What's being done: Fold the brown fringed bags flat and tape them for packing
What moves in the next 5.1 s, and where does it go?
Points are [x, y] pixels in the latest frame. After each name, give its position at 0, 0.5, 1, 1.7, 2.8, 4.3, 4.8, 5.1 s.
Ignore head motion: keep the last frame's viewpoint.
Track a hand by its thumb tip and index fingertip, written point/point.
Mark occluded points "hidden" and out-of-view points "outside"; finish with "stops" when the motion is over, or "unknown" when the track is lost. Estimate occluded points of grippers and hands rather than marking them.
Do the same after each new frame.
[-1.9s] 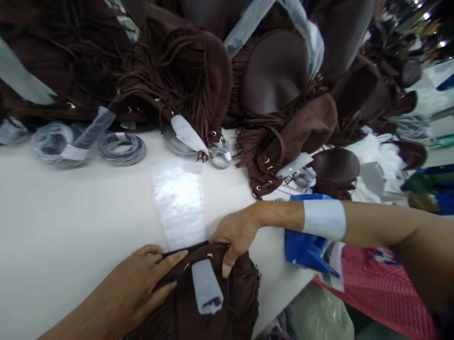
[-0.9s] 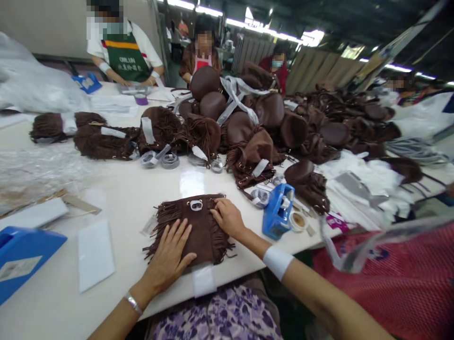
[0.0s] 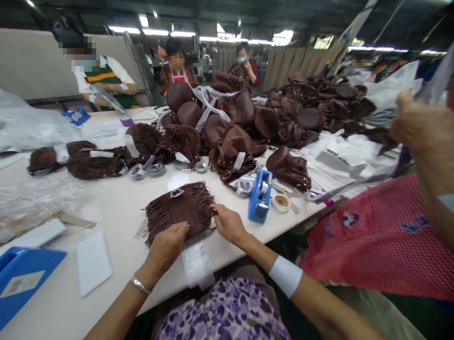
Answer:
left hand: [189, 235]/[191, 227] [182, 221]/[180, 221] [172, 198]/[169, 200] [177, 214]/[179, 216] [173, 223]/[174, 217] [159, 232]/[168, 218] [173, 230]/[175, 215] [172, 231]/[178, 218]
right hand: [217, 218]/[209, 208] [224, 219]/[218, 213] unknown

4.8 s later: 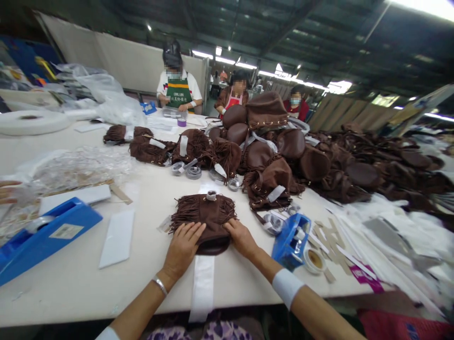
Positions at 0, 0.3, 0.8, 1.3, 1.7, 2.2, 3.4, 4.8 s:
brown fringed bag: [206, 221] [204, 218] [204, 220] [203, 217] [207, 209] [206, 204] [201, 217] [206, 208]
left hand: [197, 239]/[204, 225] [195, 239]/[204, 228] [198, 253]/[206, 245] [200, 241]/[208, 236] [201, 227]/[207, 222] [206, 226]/[213, 219] [204, 245]/[209, 243] [219, 249]/[226, 247]
right hand: [229, 230]/[223, 228] [223, 237]/[212, 227] [222, 220]/[216, 219] [223, 219]/[220, 207] [223, 234]/[216, 228] [223, 225]/[217, 221] [212, 216]/[210, 211] [224, 233]/[222, 224]

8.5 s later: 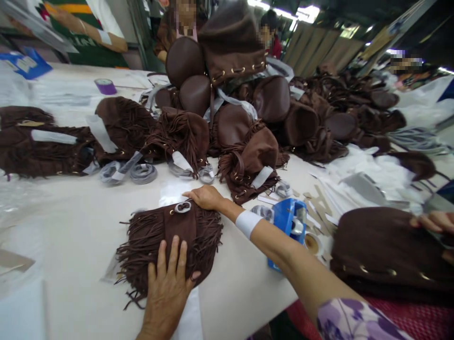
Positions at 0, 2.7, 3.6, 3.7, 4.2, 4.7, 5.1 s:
brown fringed bag: [172, 246] [166, 247] [149, 277] [157, 268] [165, 257] [169, 250] [173, 253]
white foam sheet: hidden hidden outside outside [197, 332] [171, 302] [134, 308]
left hand: [193, 266]/[186, 243] outside outside outside [198, 329]/[194, 313] [168, 298]/[161, 286] [143, 308]/[128, 299]
right hand: [187, 195]/[188, 196] [181, 253]/[183, 252] [174, 305]/[168, 278] [175, 281]/[175, 270] [175, 258]/[173, 247] stops

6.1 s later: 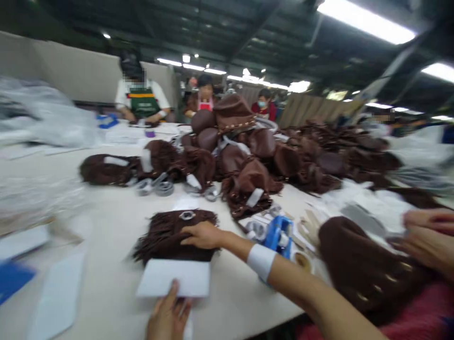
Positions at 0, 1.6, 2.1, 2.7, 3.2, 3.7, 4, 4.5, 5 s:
brown fringed bag: [177, 238] [175, 235] [175, 239] [175, 245] [171, 249] [173, 249] [172, 249] [174, 249] [175, 244]
white foam sheet: [175, 279] [179, 270] [173, 274] [165, 279] [161, 276] [164, 269] [165, 267] [169, 260] [170, 253]
right hand: [179, 245]/[177, 239] [175, 263]/[171, 254] unknown

